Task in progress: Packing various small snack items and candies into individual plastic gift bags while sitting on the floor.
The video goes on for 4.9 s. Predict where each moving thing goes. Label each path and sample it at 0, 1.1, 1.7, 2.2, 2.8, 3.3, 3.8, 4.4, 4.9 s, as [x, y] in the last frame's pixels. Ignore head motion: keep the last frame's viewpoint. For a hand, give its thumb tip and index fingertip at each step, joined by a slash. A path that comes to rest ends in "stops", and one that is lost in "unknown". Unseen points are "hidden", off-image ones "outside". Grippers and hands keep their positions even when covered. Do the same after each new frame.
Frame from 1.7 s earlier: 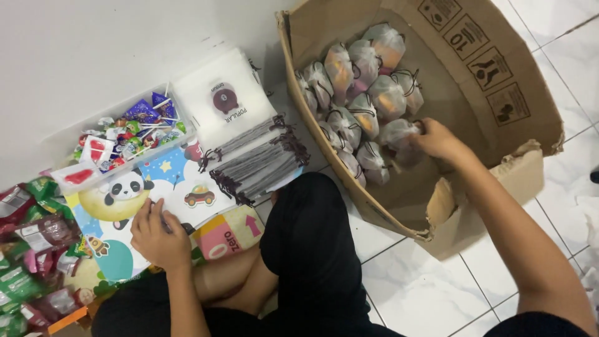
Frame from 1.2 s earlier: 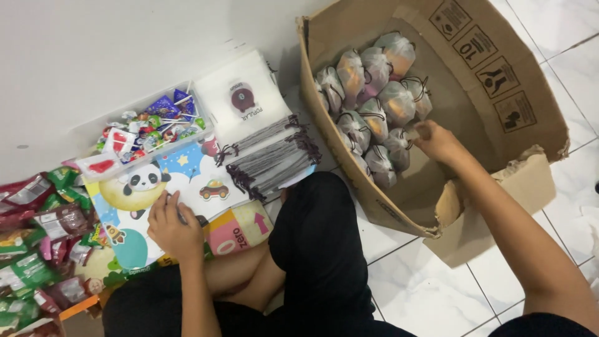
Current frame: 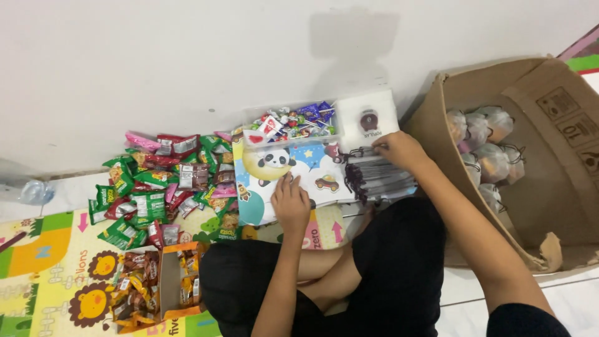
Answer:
frosted drawstring bag with bear print: [369, 124] [316, 182] [319, 181] [321, 178] [314, 176] [295, 178] [300, 177] [301, 180] [299, 183]
left hand: [299, 187]/[299, 177] [304, 206]/[304, 198] [317, 218]/[313, 199] [318, 210]/[314, 194] [305, 192]/[301, 192] [291, 200]/[286, 199] [302, 206]/[299, 202] [304, 211]/[304, 203] [291, 218]/[298, 206]
right hand: [380, 151]/[375, 147] [306, 211]/[303, 208] outside [477, 308]/[477, 320] outside [339, 207]/[342, 206] [322, 204]/[319, 199] [322, 204]/[318, 203] [328, 208]/[320, 205]

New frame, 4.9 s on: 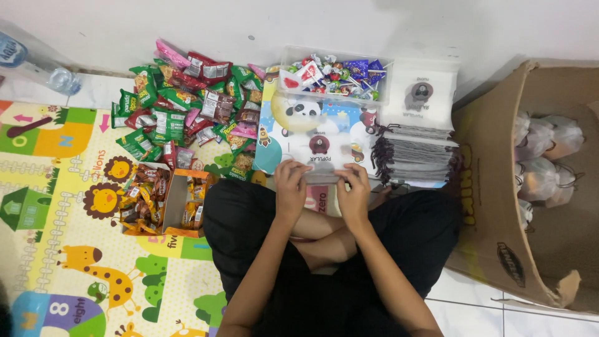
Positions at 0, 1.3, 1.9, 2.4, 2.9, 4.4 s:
frosted drawstring bag with bear print: [320, 144] [337, 134] stops
green Garuda Rosta packet: [229, 134] [229, 134] [229, 134] [229, 134] [230, 137] [341, 181]
left hand: [301, 177]/[312, 167] [306, 164]/[314, 154] [308, 164]/[313, 154] [305, 170]/[298, 156] [227, 145]/[223, 143] [317, 196]/[307, 177]
right hand: [341, 179]/[335, 172] [360, 173]/[354, 167] [364, 175]/[357, 169] [365, 183]/[367, 174] [436, 198]/[430, 196] [340, 168]/[350, 150]

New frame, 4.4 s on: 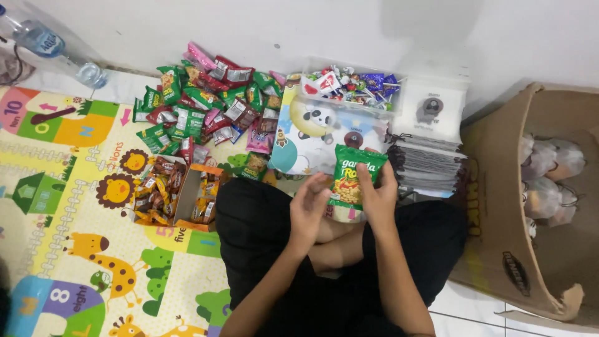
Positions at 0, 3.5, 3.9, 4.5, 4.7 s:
green Garuda Rosta packet: [356, 178] [298, 146] stops
brown Hello Panda packet: [240, 113] [240, 113] [240, 113] [236, 119] [228, 135]
left hand: [332, 191]/[324, 173] [214, 170]/[212, 166] [245, 130]/[239, 121] [244, 119]/[245, 115] [249, 143]/[238, 124]

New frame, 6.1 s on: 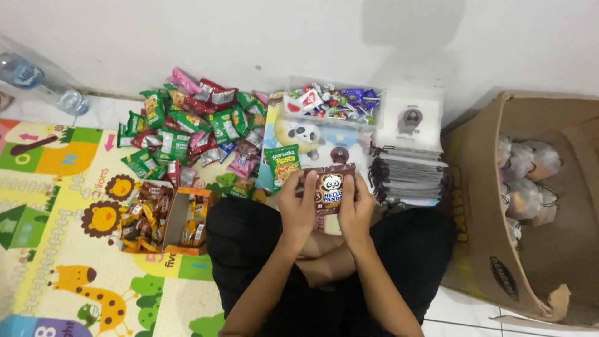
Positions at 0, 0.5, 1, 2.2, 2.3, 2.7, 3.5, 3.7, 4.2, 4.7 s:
brown Hello Panda packet: [329, 187] [314, 194] [237, 138] [278, 130] stops
brown wrapped chocolate candies: hidden hidden hidden hidden hidden [166, 211] [269, 201] [276, 202] [286, 192] [307, 152]
left hand: [317, 174]/[314, 172] [319, 193]/[309, 187] [235, 143]/[229, 143] [208, 229]/[202, 222] [208, 229]/[201, 223] [188, 221]/[166, 210] [278, 193]/[283, 192] [285, 187]/[291, 201] [303, 196]/[300, 197] [265, 175]/[256, 159]
right hand: [347, 178]/[338, 176] [339, 182]/[330, 181] [273, 196]/[278, 173] [289, 205]/[285, 188] [291, 205]/[284, 192] [302, 203]/[294, 196] [294, 215]/[294, 215] [298, 216]/[299, 211] [300, 211]/[301, 206] [322, 169]/[328, 158]

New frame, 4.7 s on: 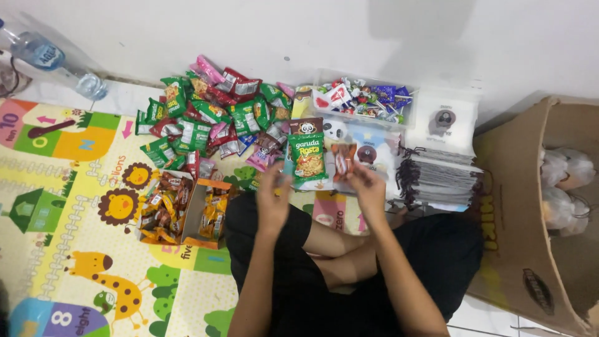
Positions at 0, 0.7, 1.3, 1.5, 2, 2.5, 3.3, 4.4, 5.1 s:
green Garuda Rosta packet: [308, 157] [308, 157] [308, 157] [308, 157] [308, 157] [308, 157] [303, 156] [391, 222] [383, 213]
brown wrapped chocolate candies: [343, 161] [336, 130] stops
small red lollipop: hidden hidden hidden hidden [387, 95] [353, 154] hidden [330, 145] [330, 145]
left hand: [289, 178]/[281, 161] [258, 164]/[262, 161] [262, 165]/[265, 163] [264, 165]/[266, 163] [266, 166]/[268, 163] [267, 166]/[268, 163] [269, 166]/[272, 163] [328, 184]/[330, 180] [380, 182]/[375, 182]
right hand: [346, 174]/[353, 162] [349, 134]/[350, 130] [389, 116]/[389, 113] [388, 113]/[388, 111] [398, 95]/[399, 92] [365, 149]/[362, 143] [315, 147]/[312, 136] [398, 221]/[398, 217] [395, 218]/[395, 221]

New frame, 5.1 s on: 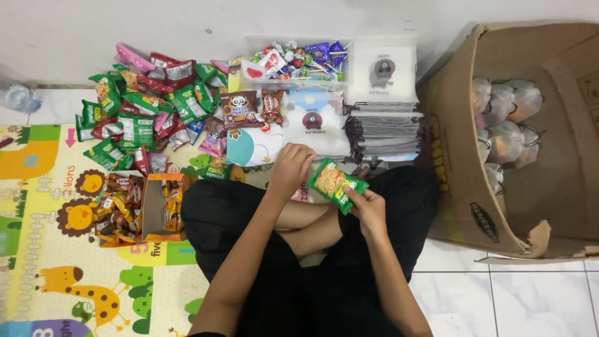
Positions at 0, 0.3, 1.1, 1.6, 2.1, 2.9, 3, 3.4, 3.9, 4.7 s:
frosted drawstring bag with bear print: [313, 124] [318, 135] [316, 174] [327, 175] [330, 173] [321, 139] [321, 138] [317, 134] [317, 128] [320, 128]
green Garuda Rosta packet: [337, 184] [344, 179] [316, 170] [330, 156] [330, 149] [326, 124] [327, 123] [323, 120] stops
left hand: [317, 154]/[314, 154] [328, 161]/[325, 160] [294, 167]/[276, 155] [298, 167]/[298, 174] [307, 177]/[305, 180] [302, 163]/[295, 150] [298, 156]/[292, 143] [285, 158]/[288, 144] [287, 166]/[294, 150] [312, 170]/[293, 149]
right hand: [346, 187]/[349, 190] [351, 179]/[348, 181] [345, 183]/[341, 179] [369, 205]/[364, 198] [378, 211]/[373, 202] [340, 155]/[336, 145] [339, 155]/[335, 145] [334, 182]/[334, 168] [342, 174]/[347, 171] [253, 126]/[249, 120]

